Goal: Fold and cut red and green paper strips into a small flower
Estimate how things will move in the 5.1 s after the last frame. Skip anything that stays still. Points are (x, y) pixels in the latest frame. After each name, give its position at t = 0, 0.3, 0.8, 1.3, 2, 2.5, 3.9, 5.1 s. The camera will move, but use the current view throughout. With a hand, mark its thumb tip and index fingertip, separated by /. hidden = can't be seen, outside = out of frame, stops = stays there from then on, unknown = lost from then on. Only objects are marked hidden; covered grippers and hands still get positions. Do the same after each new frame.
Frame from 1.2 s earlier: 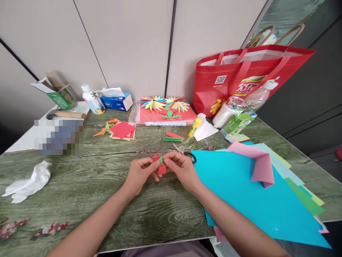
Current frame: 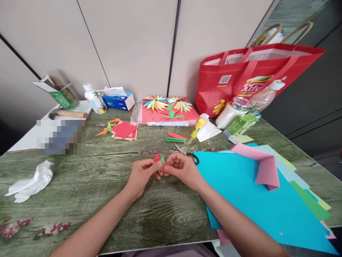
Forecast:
left hand: (163, 163)/(164, 171) (165, 167)/(165, 169) (162, 165)/(160, 168) (164, 166)/(162, 172) (166, 169)/(165, 171) (166, 166)/(165, 171) (166, 169)/(162, 175) (167, 169)/(162, 176)
right hand: (163, 169)/(168, 165) (164, 169)/(171, 165) (165, 171)/(161, 170) (165, 169)/(166, 171) (166, 167)/(168, 167) (167, 168)/(166, 164) (167, 168)/(168, 171) (169, 167)/(169, 172)

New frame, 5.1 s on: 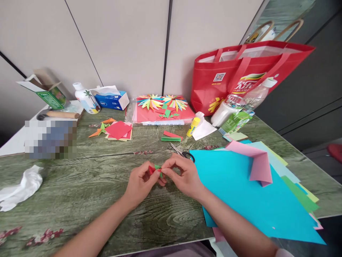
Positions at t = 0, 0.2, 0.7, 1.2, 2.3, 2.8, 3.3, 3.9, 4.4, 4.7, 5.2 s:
red and green folded paper flower: (156, 171) (157, 170) (157, 169) (155, 170) (157, 162) (157, 163) (158, 167) (156, 168) (158, 169) stops
left hand: (161, 171)/(156, 178) (161, 171)/(155, 178) (164, 175)/(157, 179) (161, 171)/(157, 177) (160, 168)/(161, 167) (162, 169)/(161, 169) (158, 164)/(156, 171) (154, 162)/(154, 170) (157, 165)/(156, 171) stops
right hand: (164, 169)/(164, 173) (163, 171)/(164, 170) (163, 173)/(165, 170) (160, 176)/(162, 166) (161, 168)/(164, 165) (161, 166)/(164, 170) (160, 171)/(161, 168) (161, 171)/(157, 168) (163, 169)/(162, 168) (163, 168)/(162, 168) (161, 168)/(159, 166)

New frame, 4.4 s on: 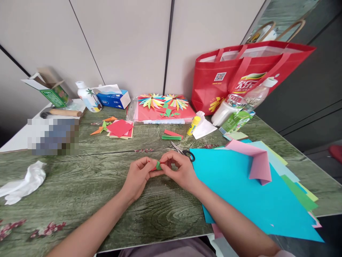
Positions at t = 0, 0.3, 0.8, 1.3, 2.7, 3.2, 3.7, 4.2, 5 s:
left hand: (158, 162)/(157, 167) (159, 162)/(157, 169) (159, 161)/(159, 168) (162, 165)/(159, 167) (163, 170)/(158, 173) (164, 169)/(159, 169) (162, 167)/(160, 169) (164, 167)/(162, 168) (161, 164)/(161, 166)
right hand: (163, 166)/(163, 165) (164, 165)/(163, 165) (162, 165)/(160, 163) (162, 164)/(161, 161) (163, 170)/(166, 171) (162, 164)/(166, 168) (162, 163)/(163, 167) (160, 162)/(164, 166) (162, 162)/(162, 156)

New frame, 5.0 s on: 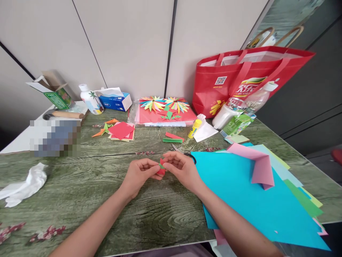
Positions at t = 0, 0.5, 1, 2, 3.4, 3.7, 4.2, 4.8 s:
red and green folded paper flower: (161, 168) (162, 174) (157, 163) (158, 167) (159, 169) (158, 169) (158, 175) (158, 173)
left hand: (163, 167)/(162, 169) (166, 173)/(164, 170) (156, 161)/(154, 162) (163, 171)/(158, 169) (163, 176)/(160, 172) (164, 178)/(158, 174) (163, 177)/(159, 174) (163, 172)/(161, 166)
right hand: (164, 165)/(163, 158) (161, 170)/(162, 164) (162, 169)/(163, 164) (159, 172)/(166, 170) (163, 172)/(165, 172) (162, 174)/(163, 176) (163, 181)/(161, 182) (162, 171)/(163, 170)

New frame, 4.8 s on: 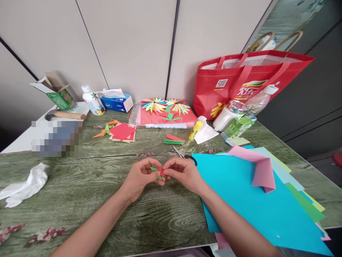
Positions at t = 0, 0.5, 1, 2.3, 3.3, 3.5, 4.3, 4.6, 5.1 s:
left hand: (165, 174)/(162, 168) (165, 173)/(163, 173) (167, 174)/(165, 176) (167, 175)/(162, 174) (164, 177)/(161, 174) (162, 176)/(159, 170) (162, 176)/(160, 175) (164, 177)/(160, 174) (165, 172)/(163, 169)

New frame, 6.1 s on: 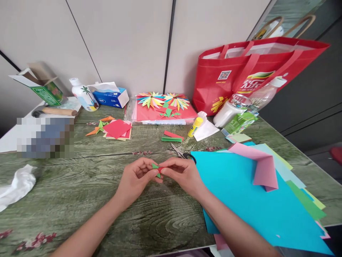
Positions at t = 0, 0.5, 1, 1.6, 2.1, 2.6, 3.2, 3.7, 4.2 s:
red and green folded paper flower: (158, 171) (158, 172) (157, 173) (158, 169) (159, 167) (161, 164) (155, 175) stops
left hand: (160, 171)/(158, 168) (161, 172)/(156, 174) (157, 165)/(157, 175) (152, 187)/(155, 178) unknown
right hand: (162, 171)/(161, 168) (162, 170)/(163, 175) (159, 172)/(162, 173) (159, 169)/(159, 169) (161, 168)/(162, 167) (162, 169)/(163, 164) (159, 173)/(162, 175) (159, 174)/(163, 169) (160, 175)/(163, 176)

